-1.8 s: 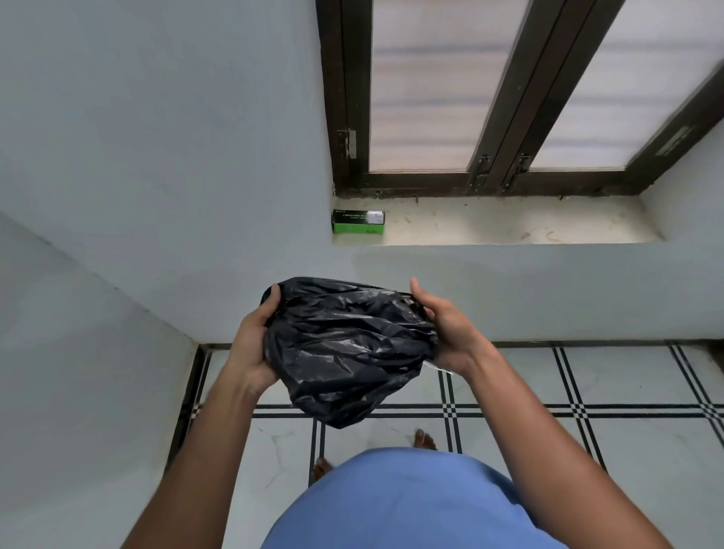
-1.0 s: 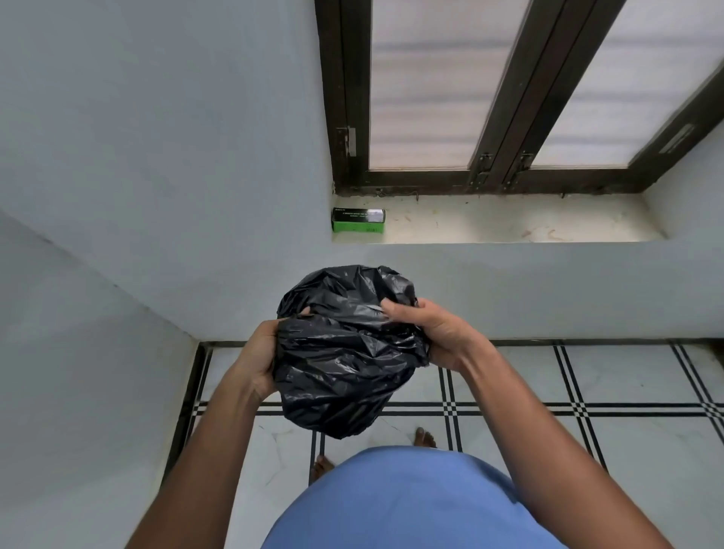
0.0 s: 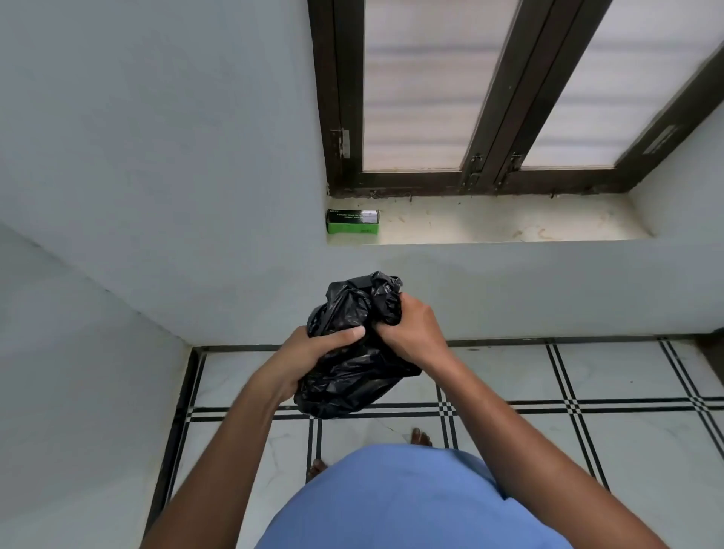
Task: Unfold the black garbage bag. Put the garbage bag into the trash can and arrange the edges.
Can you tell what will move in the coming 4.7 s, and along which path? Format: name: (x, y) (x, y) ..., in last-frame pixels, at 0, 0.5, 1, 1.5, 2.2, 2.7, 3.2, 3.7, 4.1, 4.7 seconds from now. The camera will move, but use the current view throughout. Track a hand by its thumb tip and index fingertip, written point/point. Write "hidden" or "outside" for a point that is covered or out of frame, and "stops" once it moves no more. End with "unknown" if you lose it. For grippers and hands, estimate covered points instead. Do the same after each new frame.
black garbage bag: (355, 345) (348, 337) (344, 349) (339, 314) (362, 357) (355, 360) (348, 418) (372, 442) (368, 426) (349, 397)
left hand: (363, 335)/(358, 333) (332, 337)/(319, 342) (292, 330)/(306, 327) (254, 296)/(248, 295) (261, 328)/(266, 330) (293, 329)/(297, 316) (340, 379)/(348, 356) (341, 455)/(341, 452) (336, 433)/(330, 435) (323, 430)/(322, 421)
right hand: (373, 322)/(383, 313) (389, 308)/(397, 316) (398, 346)/(398, 339) (426, 283)/(422, 286) (423, 319)/(429, 308) (433, 335)/(439, 339) (353, 382)/(356, 369) (399, 480)/(399, 482) (398, 447)/(402, 452) (364, 414)/(376, 416)

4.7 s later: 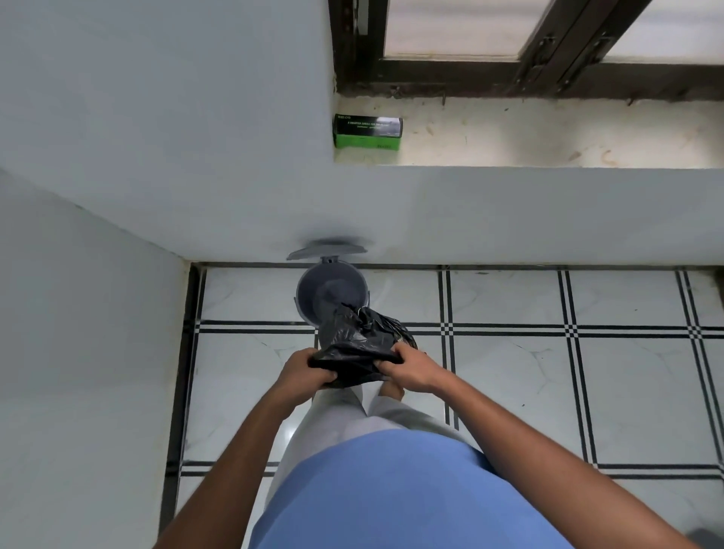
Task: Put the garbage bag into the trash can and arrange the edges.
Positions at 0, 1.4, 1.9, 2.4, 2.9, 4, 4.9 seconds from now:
black garbage bag: (360, 345) (326, 285) (326, 297) stops
left hand: (333, 380)/(331, 369) (302, 291)/(303, 291) (309, 295)/(312, 294) (290, 287)/(281, 294) (298, 283)/(303, 285) (302, 311)/(296, 303) (304, 316)/(309, 314)
right hand: (375, 364)/(387, 363) (349, 276)/(348, 284) (331, 285)/(327, 298) (354, 262)/(353, 272) (353, 273)/(355, 279) (364, 299)/(368, 292) (360, 301)/(359, 305)

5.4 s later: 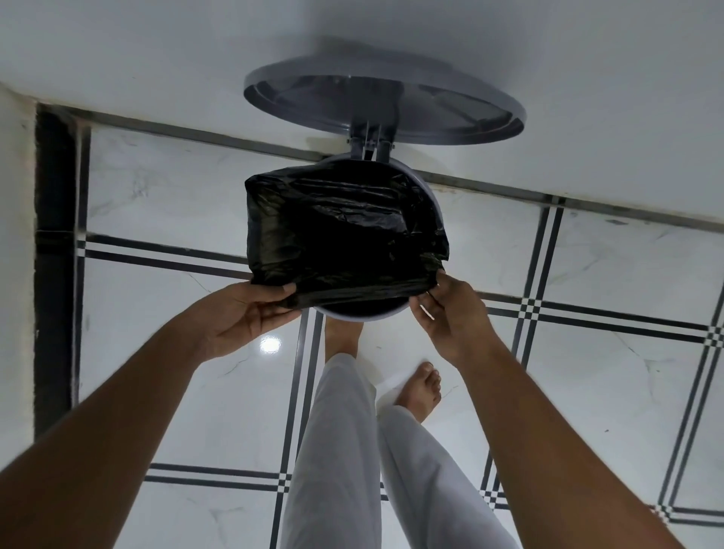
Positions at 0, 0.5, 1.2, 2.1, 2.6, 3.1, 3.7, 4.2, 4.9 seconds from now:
black garbage bag: (345, 238) (346, 251) (349, 248) (349, 245) (352, 245) (355, 241) (357, 233) (355, 226) (361, 232)
left hand: (290, 294)/(301, 282) (304, 316)/(302, 304) (287, 285)/(286, 290) (286, 263)/(296, 261) (267, 261)/(281, 255) (256, 246)/(271, 248) (279, 211)/(283, 229) (274, 163)/(277, 209) (300, 162)/(296, 189)
right hand: (430, 281)/(420, 275) (425, 309)/(428, 309) (436, 292)/(425, 286) (440, 265)/(434, 270) (458, 255)/(448, 259) (452, 239)/(450, 246) (449, 212)/(435, 237) (432, 182)/(431, 205) (443, 181)/(444, 181)

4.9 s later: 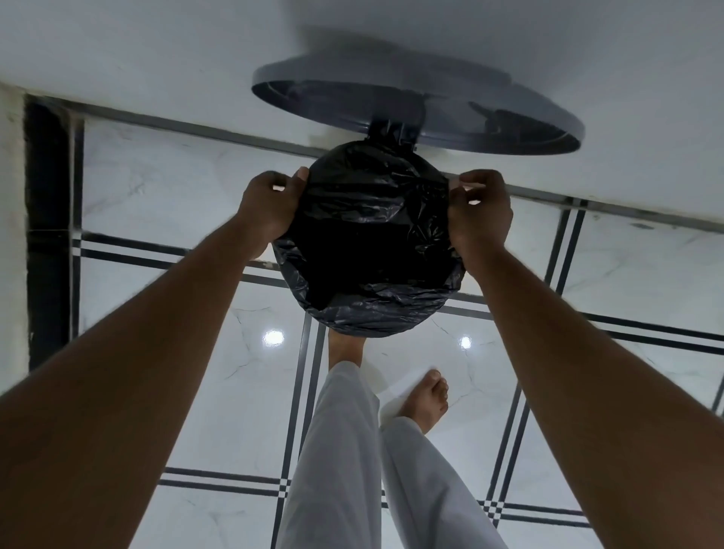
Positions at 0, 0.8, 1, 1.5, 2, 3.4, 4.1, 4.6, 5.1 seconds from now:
left hand: (303, 163)/(298, 192) (324, 164)/(310, 204) (324, 157)/(316, 183) (324, 158)/(326, 175) (320, 161)/(326, 173) (345, 138)/(334, 159) (313, 157)/(312, 186) (309, 169)/(292, 186) (307, 164)/(308, 186)
right hand: (460, 185)/(461, 185) (448, 177)/(442, 209) (445, 172)/(438, 183) (439, 178)/(430, 188) (425, 178)/(402, 171) (422, 147)/(432, 185) (454, 178)/(446, 196) (461, 194)/(475, 208) (473, 199)/(453, 216)

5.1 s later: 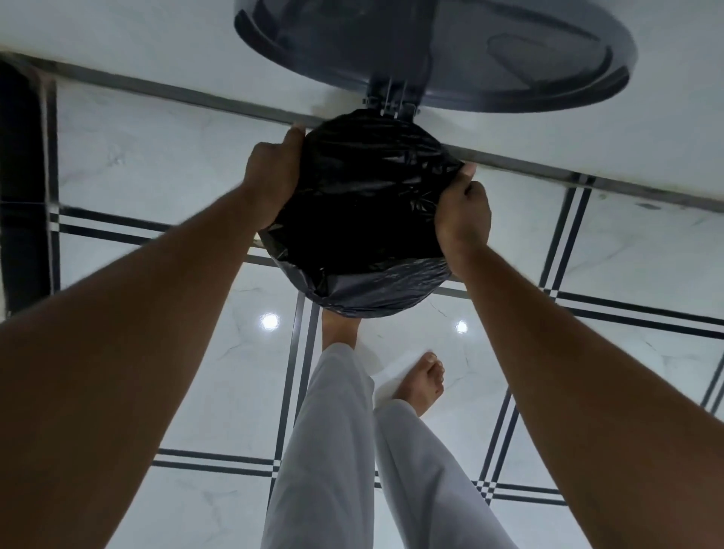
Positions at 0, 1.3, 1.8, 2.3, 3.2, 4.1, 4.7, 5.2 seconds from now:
black garbage bag: (364, 217) (358, 214) (369, 211) (366, 213) (368, 212) (365, 214) (366, 213) (382, 220)
left hand: (296, 128)/(298, 155) (335, 102)/(325, 135) (250, 155)/(251, 175) (301, 301)/(310, 295) (308, 303)/(319, 299) (288, 289)/(305, 283) (245, 218)/(277, 230) (342, 200)/(350, 199)
right hand: (477, 169)/(454, 190) (454, 141)/(440, 168) (487, 209)/(481, 223) (422, 310)/(413, 310) (444, 307)/(430, 298) (451, 279)/(435, 273) (469, 242)/(460, 257) (509, 208)/(510, 174)

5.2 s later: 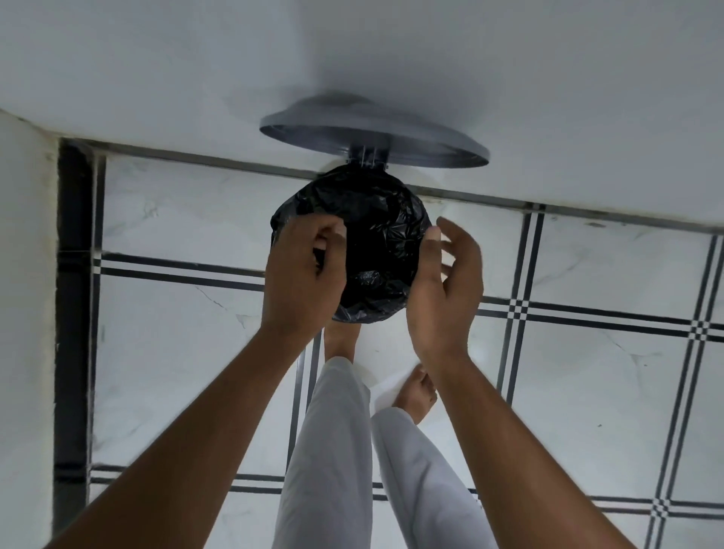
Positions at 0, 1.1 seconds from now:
left hand: (333, 230)/(339, 229) (344, 328)/(329, 298)
right hand: (435, 228)/(427, 209) (378, 323)/(390, 304)

